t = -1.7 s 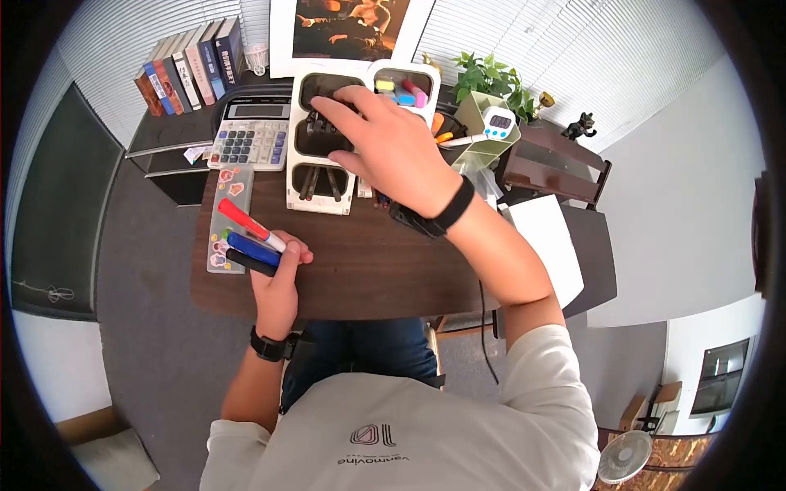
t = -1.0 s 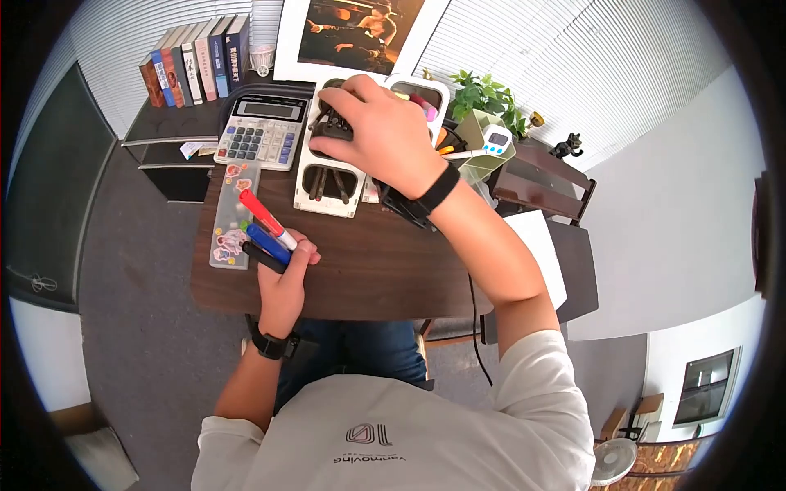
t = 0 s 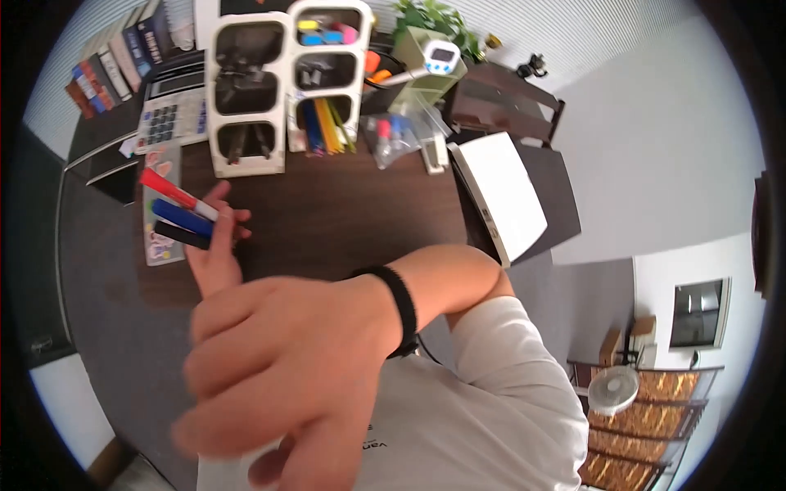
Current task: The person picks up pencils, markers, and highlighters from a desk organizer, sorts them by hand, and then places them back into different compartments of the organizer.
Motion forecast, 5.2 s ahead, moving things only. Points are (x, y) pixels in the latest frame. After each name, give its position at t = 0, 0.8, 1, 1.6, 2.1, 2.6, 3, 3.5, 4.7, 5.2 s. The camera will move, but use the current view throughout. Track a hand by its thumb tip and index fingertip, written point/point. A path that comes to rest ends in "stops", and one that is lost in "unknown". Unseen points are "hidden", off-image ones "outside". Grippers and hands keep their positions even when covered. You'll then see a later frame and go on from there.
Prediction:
red and white marker: (178, 195) (189, 166) (200, 192) (235, 227) (232, 105) stops
white marker with green end: hidden hidden (194, 204) (209, 216) (204, 206) (218, 210) (268, 120) (244, 93) hidden hidden
blue marker: (183, 217) (187, 188) (187, 226) (198, 243) (195, 242) (213, 244) (196, 236) (199, 236) (252, 104) (252, 101)
black marker: (181, 234) (180, 206) (184, 242) (182, 258) (184, 253) (202, 257) (189, 251) (184, 246) (218, 231) (231, 234)
left hand: (225, 208)/(221, 199) (237, 187)/(234, 184) (236, 229)/(237, 219) (227, 248)/(245, 234) (228, 246)/(241, 209) (249, 258)/(247, 206) (225, 237)/(238, 214) (192, 227)/(236, 209) (206, 224)/(231, 227) (203, 226)/(232, 223)
right hand: (266, 475)/outside (293, 440)/(282, 470) (258, 291)/(233, 263) (264, 254)/(250, 220) (231, 129)/(229, 102) (267, 269)/(234, 238) (274, 159)/(270, 124) (246, 259)/(225, 230) (259, 134)/(259, 101) (271, 267)/(242, 250)

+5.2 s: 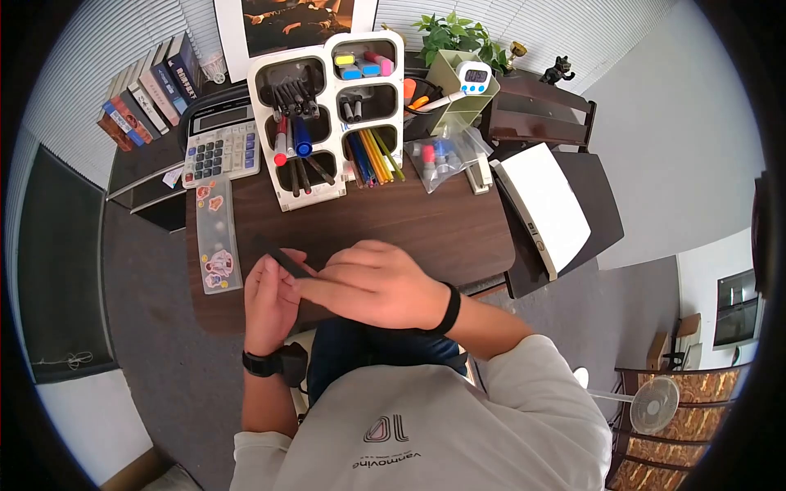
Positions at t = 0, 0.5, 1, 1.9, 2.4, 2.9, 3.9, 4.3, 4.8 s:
black marker: (290, 264) (317, 128) (310, 135) stops
bunch of brown pens: (307, 174) (307, 174) (302, 172) (328, 257) (323, 274) (309, 163) stops
bunch of colored pencils: (372, 156) (372, 156) (372, 156) (372, 156) (372, 156) (372, 156) (366, 156) (497, 246) (457, 232)
olive green pencil: hidden hidden hidden hidden hidden hidden hidden (518, 247) (456, 221)
left hand: (262, 257)/(290, 253) (277, 258)/(300, 248) (272, 258)/(283, 234) (341, 272)/(344, 252) (345, 267)/(343, 254) (304, 195)/(354, 215) (332, 218)/(344, 217) (355, 201)/(362, 201) (430, 264)/(433, 193)
right hand: (332, 295)/(306, 281) (330, 169)/(323, 142) (302, 218)/(301, 181) (358, 281)/(362, 269) (360, 274)/(363, 259) (382, 267)/(386, 247) (359, 153)/(345, 176) (474, 291)/(461, 294) (420, 263)/(421, 265)

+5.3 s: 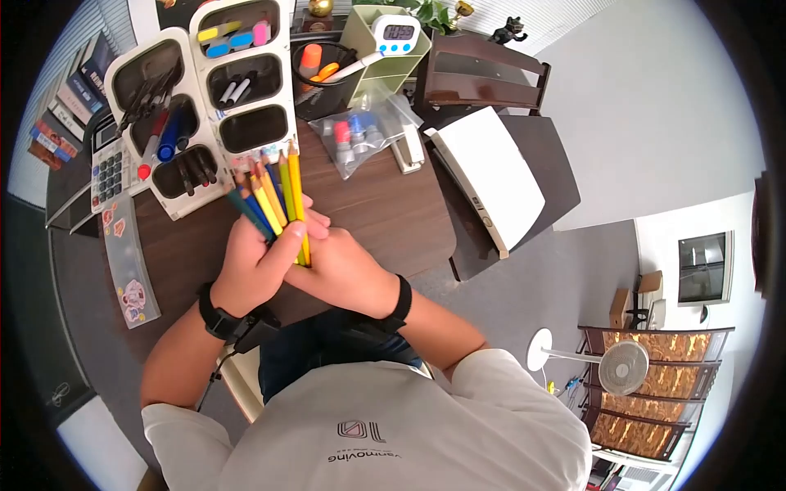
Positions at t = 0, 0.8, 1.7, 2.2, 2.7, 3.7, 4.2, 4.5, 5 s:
bunch of colored pencils: (275, 206) (258, 219) (223, 206) (194, 198) (245, 223) (233, 220) (232, 225) (236, 228) (211, 225)
olive green pencil: (290, 196) hidden (222, 191) (192, 179) (252, 197) (254, 179) (261, 152) (243, 152) (246, 151)
golden yellow pencil: hidden hidden hidden hidden hidden (250, 212) (255, 222) (258, 227) (238, 226)
pink pencil: hidden hidden hidden hidden hidden (241, 209) (243, 217) (241, 218) (220, 216)
orange pencil: hidden hidden hidden hidden hidden (238, 224) (236, 230) (240, 231) (213, 225)
light yellow pencil: hidden hidden (219, 216) (193, 208) (241, 232) (231, 233) (228, 235) (230, 238) (202, 235)
left hand: (298, 225)/(314, 223) (292, 216)/(291, 206) (246, 196)/(261, 195) (214, 178)/(224, 181) (260, 209)/(278, 207) (245, 206)/(278, 196) (243, 208)/(270, 209) (241, 209)/(270, 215) (222, 205)/(252, 218)
right hand: (284, 267)/(285, 236) (288, 258)/(296, 227) (293, 228)/(282, 193) (276, 162)/(273, 134) (277, 207)/(285, 195) (278, 250)/(278, 228) (259, 189)/(249, 151) (252, 196)/(234, 157) (278, 265)/(260, 250)

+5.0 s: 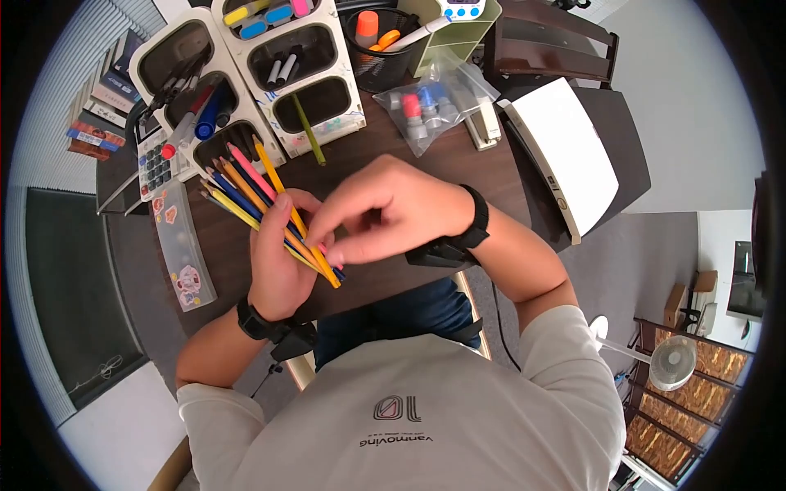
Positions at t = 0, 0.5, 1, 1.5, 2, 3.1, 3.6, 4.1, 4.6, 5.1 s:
bunch of colored pencils: (268, 211) (265, 205) (271, 207) (265, 208) (264, 208) (260, 205) (270, 200) (277, 202) (281, 202) (250, 210)
golden yellow pencil: (296, 215) (327, 163) (314, 125) (305, 131) stops
pink pencil: (276, 204) (282, 199) (291, 204) (286, 205) (328, 149) (311, 129) stops
navy blue pencil: hidden hidden hidden (294, 223) (310, 223) (297, 212) (310, 175) (325, 139) (320, 135) (318, 130)
orange pencil: (269, 214) (276, 216) (282, 213) (276, 211) (277, 209) (275, 208) (289, 204) (289, 201) (297, 202) (275, 211)
brown pencil: hidden hidden hidden hidden hidden hidden hidden hidden (268, 179) (250, 200)
blue pencil: hidden hidden hidden (262, 212) (266, 211) (265, 209) (271, 202) (277, 208) (287, 207) (258, 216)
light yellow pencil: (257, 225) (255, 220) (259, 218) (255, 219) (258, 217) (255, 213) (261, 205) (262, 216) (272, 216) (245, 227)
left hand: (277, 192)/(312, 205) (266, 185)/(311, 183) (280, 184)/(315, 191) (274, 181)/(311, 190) (272, 180)/(311, 203) (266, 179)/(307, 194) (272, 176)/(317, 184) (277, 183)/(311, 187) (292, 181)/(325, 172) (264, 192)/(308, 202)
right hand: (341, 257)/(321, 242) (373, 206)/(376, 198) (322, 178)/(315, 147) (334, 235)/(327, 229) (386, 174)/(380, 186) (338, 249)/(325, 245) (356, 135)/(349, 152) (326, 164)/(317, 150) (327, 157)/(317, 137) (353, 281)/(330, 269)

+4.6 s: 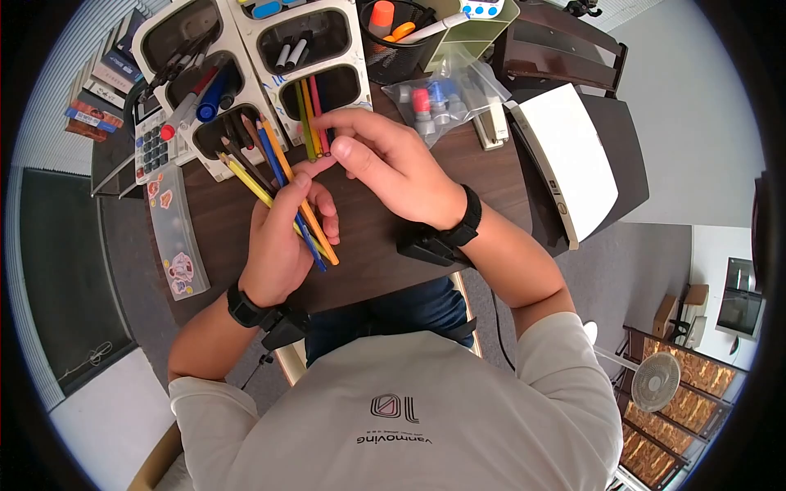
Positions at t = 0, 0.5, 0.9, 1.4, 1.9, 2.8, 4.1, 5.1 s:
bunch of colored pencils: (282, 190) (251, 198) (267, 201) (268, 195) (265, 196) (267, 199) (270, 208) (273, 208)
orange pencil: (300, 191) (278, 200) (340, 199) (345, 101) (333, 112) stops
brown pencil: (270, 166) (250, 187) (287, 199) (285, 196) (282, 196) (357, 101) (341, 114) (341, 114)
blue pencil: (289, 196) (258, 204) (278, 203) (279, 202) (276, 202) (280, 198) (373, 171) (345, 109)
black pencil: hidden hidden hidden hidden hidden hidden (286, 213) (276, 200)
dark green pencil: hidden hidden hidden hidden hidden (262, 199) (256, 199) (278, 208)
light yellow pencil: (273, 205) (245, 215) (262, 205) (259, 201) (258, 203) (267, 203) (275, 210) (275, 214)
left hand: (296, 170)/(330, 162) (267, 179)/(311, 193) (271, 169)/(334, 174) (274, 166)/(330, 189) (269, 166)/(328, 183) (263, 165)/(324, 172) (256, 170)/(348, 188) (253, 166)/(340, 180)
right hand: (335, 146)/(324, 125) (357, 277)/(332, 263) (390, 238)/(384, 235) (356, 124)/(350, 142) (348, 147)/(339, 135) (380, 109)/(367, 132) (443, 188)/(418, 188) (345, 270)/(329, 254)

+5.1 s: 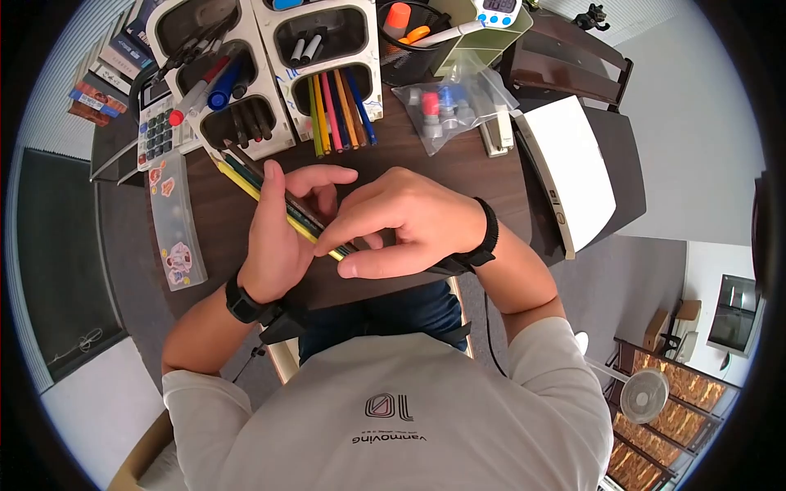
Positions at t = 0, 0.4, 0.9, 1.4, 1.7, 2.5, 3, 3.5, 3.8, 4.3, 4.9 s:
bunch of colored pencils: (280, 201) (282, 207) (281, 208) (280, 210) (337, 113) (337, 113) (337, 113) (337, 113) (331, 113) (328, 113) (318, 117)
black pencil: (282, 194) (411, 128) (369, 118) (372, 114) (372, 114) (372, 114) hidden hidden hidden hidden hidden
dark green pencil: (282, 203) (288, 204) (288, 205) (287, 204) (368, 120) (307, 118) (307, 118) (307, 118) hidden hidden hidden
light yellow pencil: (279, 209) (283, 211) (282, 211) (281, 212) (280, 210) (281, 209) (375, 124) (312, 114) stops
left hand: (262, 158)/(349, 177) (264, 158)/(348, 180) (264, 157)/(344, 183) (255, 160)/(345, 183) (255, 158)/(338, 181) (255, 156)/(324, 182) (277, 151)/(331, 181) (287, 152)/(329, 166) (285, 151)/(302, 143) (289, 150)/(316, 154) (291, 124)/(344, 125)
right hand: (350, 268)/(335, 251) (444, 149)/(422, 155) (367, 141)/(371, 120) (354, 273)/(341, 250) (405, 176)/(407, 170) (346, 259)/(326, 242) (416, 170)/(411, 159) (371, 142)/(374, 102) (354, 150)/(360, 112) (343, 174)/(337, 119) (341, 173)/(329, 117)

